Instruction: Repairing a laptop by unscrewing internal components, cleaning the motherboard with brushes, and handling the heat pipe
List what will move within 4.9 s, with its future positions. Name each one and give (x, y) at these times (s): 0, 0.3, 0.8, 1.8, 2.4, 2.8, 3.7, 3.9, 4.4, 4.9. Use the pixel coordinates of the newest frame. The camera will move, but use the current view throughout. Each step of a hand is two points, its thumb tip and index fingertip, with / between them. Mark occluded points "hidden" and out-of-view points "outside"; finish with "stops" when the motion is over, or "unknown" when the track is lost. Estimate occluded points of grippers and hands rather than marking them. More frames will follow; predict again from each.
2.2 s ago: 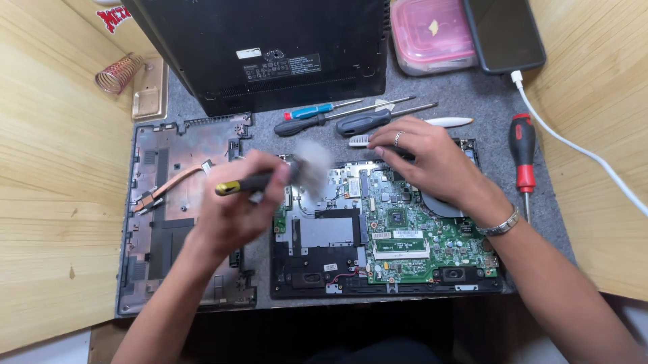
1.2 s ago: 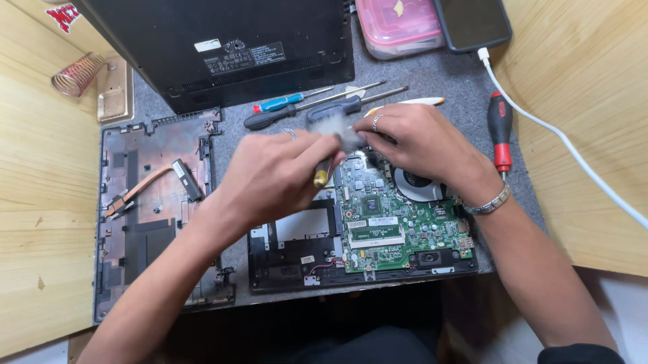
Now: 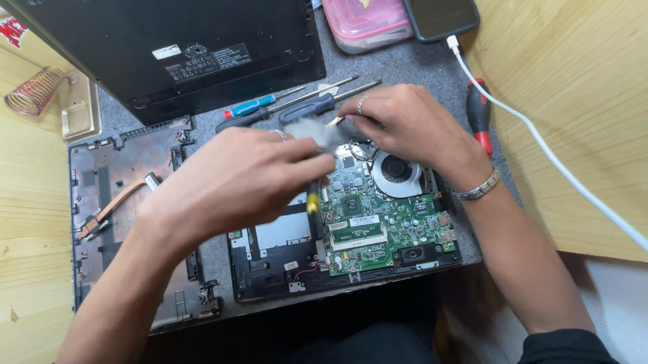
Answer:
paintbrush with black and yellow handle: (313, 157) (323, 157) (307, 162) (338, 185) (385, 172) (378, 138) (413, 154) (383, 106) (309, 200) (281, 209)
left hand: (315, 177)/(310, 176) (291, 171)/(320, 169) (263, 177)/(302, 169) (318, 190)/(325, 185) (370, 177)/(382, 170) (360, 136)/(372, 136) (411, 163)/(426, 153) (380, 123)/(397, 110) (310, 218)/(313, 210) (274, 232)/(278, 222)
right hand: (353, 119)/(342, 116) (354, 120)/(343, 118) (350, 121)/(341, 118) (351, 118)/(346, 115) (376, 95)/(362, 88) (389, 65)/(378, 66) (396, 51)/(382, 53) (396, 52)/(382, 52) (405, 119)/(396, 119) (408, 136)/(410, 132)

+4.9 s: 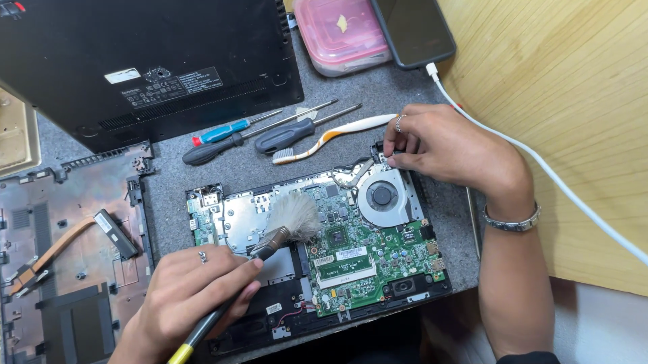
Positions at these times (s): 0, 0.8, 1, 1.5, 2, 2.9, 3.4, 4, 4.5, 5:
paintbrush with black and yellow handle: (261, 252) (255, 246) (255, 246) (256, 246) (254, 251) (262, 282) stops
screwdriver with thick blue-gray handle: (299, 129) (299, 129) (299, 129) (299, 129) (299, 129) (299, 129) (306, 110) (399, 94) (401, 100) (409, 110)
left hand: (256, 281)/(260, 269) (254, 281)/(257, 267) (254, 282)/(256, 266) (255, 281)/(257, 267) (256, 282)/(258, 267) (214, 264)/(244, 241) (283, 127)/(281, 105) (404, 90)/(430, 46) (405, 101)/(432, 62) (460, 121)/(433, 107)
right hand: (390, 162)/(391, 158) (392, 164)/(389, 161) (393, 165)/(392, 159) (393, 161)/(391, 157) (393, 161)/(393, 160) (397, 163)/(393, 161) (395, 122)/(387, 111) (387, 139)/(380, 120) (394, 141)/(391, 129) (390, 150)/(402, 164)

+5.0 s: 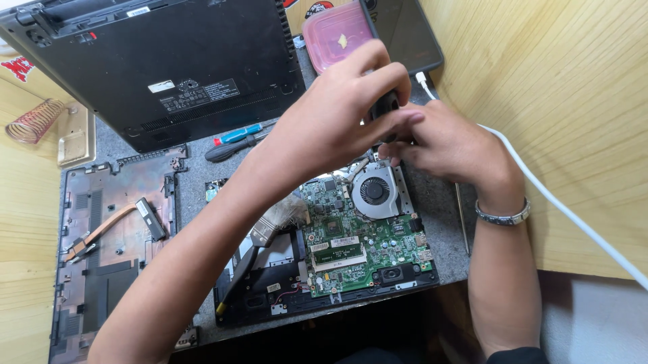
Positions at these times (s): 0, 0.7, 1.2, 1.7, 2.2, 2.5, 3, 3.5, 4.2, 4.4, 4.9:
screwdriver with thick blue-gray handle: (384, 107) (404, 124) (405, 133) (396, 99) (389, 106) (395, 123) (400, 109) (405, 95) (314, 128) (276, 151) (280, 145)
left hand: (422, 114)/(400, 103) (401, 101)/(403, 107) (409, 130)/(400, 111) (427, 117)/(388, 63) (410, 129)/(403, 96) (398, 107)/(388, 102) (420, 118)/(404, 99) (424, 113)/(398, 68) (296, 140)/(303, 110) (268, 164)/(264, 144) (273, 157)/(266, 144)
right hand: (383, 149)/(395, 162) (394, 141)/(398, 139) (399, 148)/(409, 147) (378, 146)/(404, 153) (382, 133)/(401, 128) (384, 151)/(397, 121) (391, 145)/(406, 131) (380, 149)/(418, 147) (362, 145)/(351, 126) (356, 138)/(351, 135) (396, 156)/(386, 145)

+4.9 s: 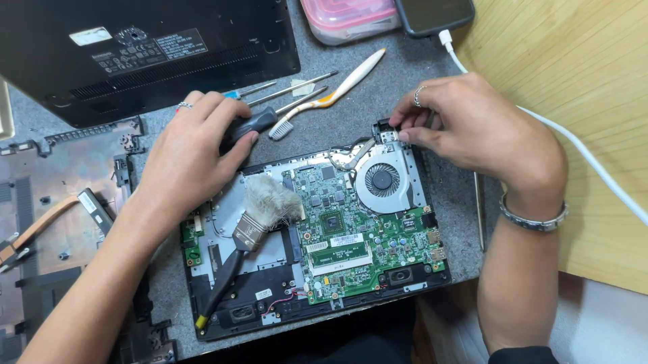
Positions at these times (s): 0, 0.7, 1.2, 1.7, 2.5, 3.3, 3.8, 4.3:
right hand: (405, 137)/(392, 122) (404, 144)/(391, 144) (407, 135)/(398, 136) (402, 151)/(397, 143) (398, 199)/(393, 162) (402, 200)/(389, 164) (404, 203)/(390, 173) (404, 199)/(390, 171)

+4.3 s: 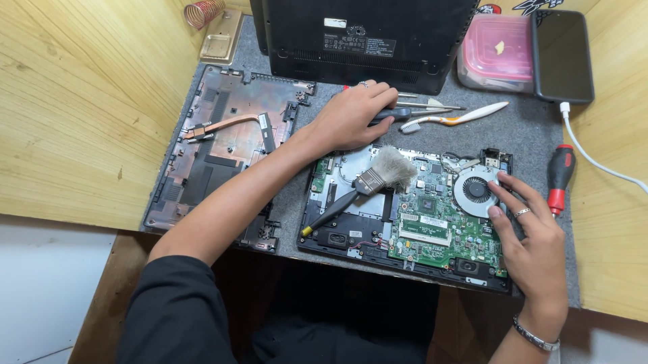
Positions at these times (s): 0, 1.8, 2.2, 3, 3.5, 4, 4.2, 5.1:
copper heat pipe with black fins: (233, 121) (233, 121) (241, 119) (474, 229) (476, 222) (469, 219) stops
left hand: (392, 120)/(387, 113) (232, 133)/(230, 123) (223, 127)/(234, 119) (445, 228)/(458, 218) (454, 219)/(474, 213) (443, 219)/(453, 209) (438, 219)/(454, 209) (428, 217)/(449, 209)
right hand: (494, 208)/(490, 184) (496, 207)/(496, 183) (489, 204)/(489, 181) (553, 223)/(520, 210) (510, 207)/(517, 190) (506, 205)/(516, 188) stops

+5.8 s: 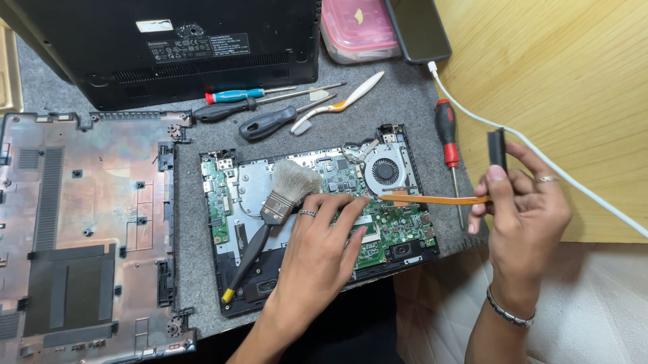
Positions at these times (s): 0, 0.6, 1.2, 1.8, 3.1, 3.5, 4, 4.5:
copper heat pipe with black fins: (446, 200) (444, 201) (431, 206) (424, 201) (402, 206) (394, 206) stops
red and black screwdriver: (451, 148) (451, 148) (451, 148) (451, 148) (434, 146) (442, 143) stops
left hand: (363, 227)/(365, 199) (352, 233)/(368, 205) (354, 234)/(369, 201) (355, 235)/(372, 194) (366, 221)/(370, 195) (362, 217)/(365, 201) (351, 221)/(365, 204) (347, 223)/(368, 206)
right hand: (494, 166)/(505, 148) (491, 180)/(506, 166) (475, 182)/(487, 169) (465, 174)/(471, 164) (433, 175)/(434, 164) (417, 172)/(421, 165) (419, 170)/(418, 156) (420, 181)/(417, 152)

